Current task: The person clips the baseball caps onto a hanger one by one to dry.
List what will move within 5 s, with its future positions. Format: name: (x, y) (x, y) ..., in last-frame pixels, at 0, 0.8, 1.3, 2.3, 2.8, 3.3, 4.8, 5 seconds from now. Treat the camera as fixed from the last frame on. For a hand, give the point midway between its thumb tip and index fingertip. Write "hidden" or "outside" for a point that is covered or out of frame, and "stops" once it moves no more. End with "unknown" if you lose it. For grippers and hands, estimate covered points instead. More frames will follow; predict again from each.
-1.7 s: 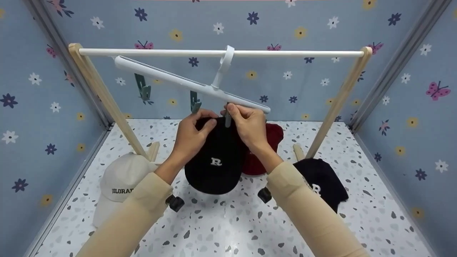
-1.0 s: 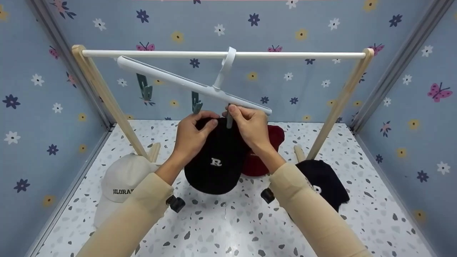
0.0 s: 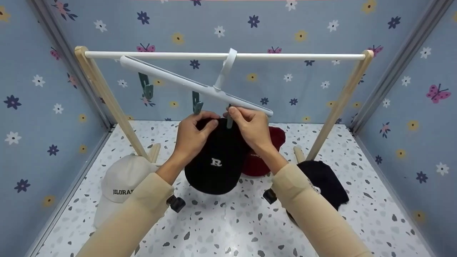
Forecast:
black baseball cap with white R: (215, 156) (215, 156) (215, 155) (218, 151) (223, 148) (225, 146) stops
left hand: (214, 116) (214, 116) (213, 116) (211, 114) (207, 116) (198, 125) (147, 148) (141, 148)
right hand: (223, 107) (223, 108) (222, 108) (227, 108) (235, 113) (245, 127) (237, 155) (237, 156)

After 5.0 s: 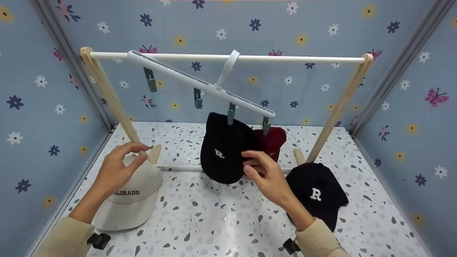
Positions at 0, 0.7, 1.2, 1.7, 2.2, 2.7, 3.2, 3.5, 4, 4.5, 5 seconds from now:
white Colorado baseball cap: (130, 195) (130, 195) (130, 195) (130, 195) (130, 195) (132, 191) (133, 190) (132, 191) (131, 193) (136, 190) (145, 185)
left hand: (143, 149) (126, 148) (118, 151) (119, 149) (123, 152) (122, 153) (121, 153) (118, 153) (116, 155) (116, 152) (126, 151)
right hand: (238, 157) (228, 162) (216, 168) (212, 168) (210, 170) (205, 172) stops

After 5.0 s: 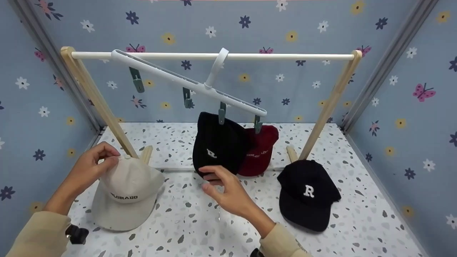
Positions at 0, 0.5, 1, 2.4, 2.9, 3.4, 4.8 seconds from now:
white Colorado baseball cap: (127, 193) (138, 185) (141, 186) (170, 181) (173, 180) (178, 178) (182, 158)
left hand: (115, 154) (125, 154) (132, 154) (159, 153) (162, 150) (160, 145) (161, 120)
right hand: (196, 174) (195, 174) (195, 170) (187, 150) (186, 149) (183, 148) (187, 123)

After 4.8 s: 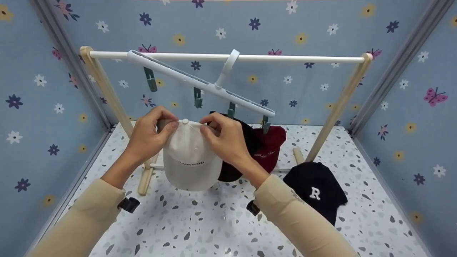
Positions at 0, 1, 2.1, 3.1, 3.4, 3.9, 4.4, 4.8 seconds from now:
white Colorado baseball cap: (191, 156) (193, 150) (198, 150) (201, 151) (201, 152) (202, 154) (204, 154) (206, 154)
left hand: (172, 119) (175, 111) (177, 112) (180, 114) (180, 115) (181, 117) (184, 117) (186, 116)
right hand: (197, 122) (198, 108) (195, 93) (191, 96) stops

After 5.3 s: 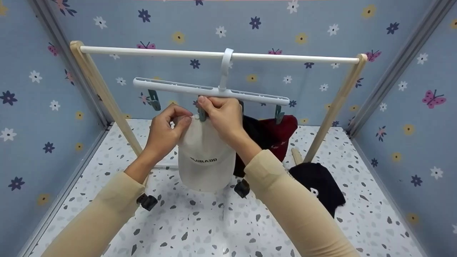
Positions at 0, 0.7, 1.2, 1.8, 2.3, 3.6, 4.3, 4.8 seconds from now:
white Colorado baseball cap: (206, 154) (206, 155) (206, 155) (205, 153) (204, 152) (200, 148) stops
pale blue hanger with green clips: (216, 92) (217, 92) (217, 93) (218, 93) (218, 93) (209, 92) stops
left hand: (186, 113) (186, 112) (185, 111) (184, 110) (184, 108) (180, 108) (176, 108) (168, 114)
right hand: (193, 97) (193, 99) (194, 99) (194, 99) (193, 98) (195, 105) (199, 113) (212, 119)

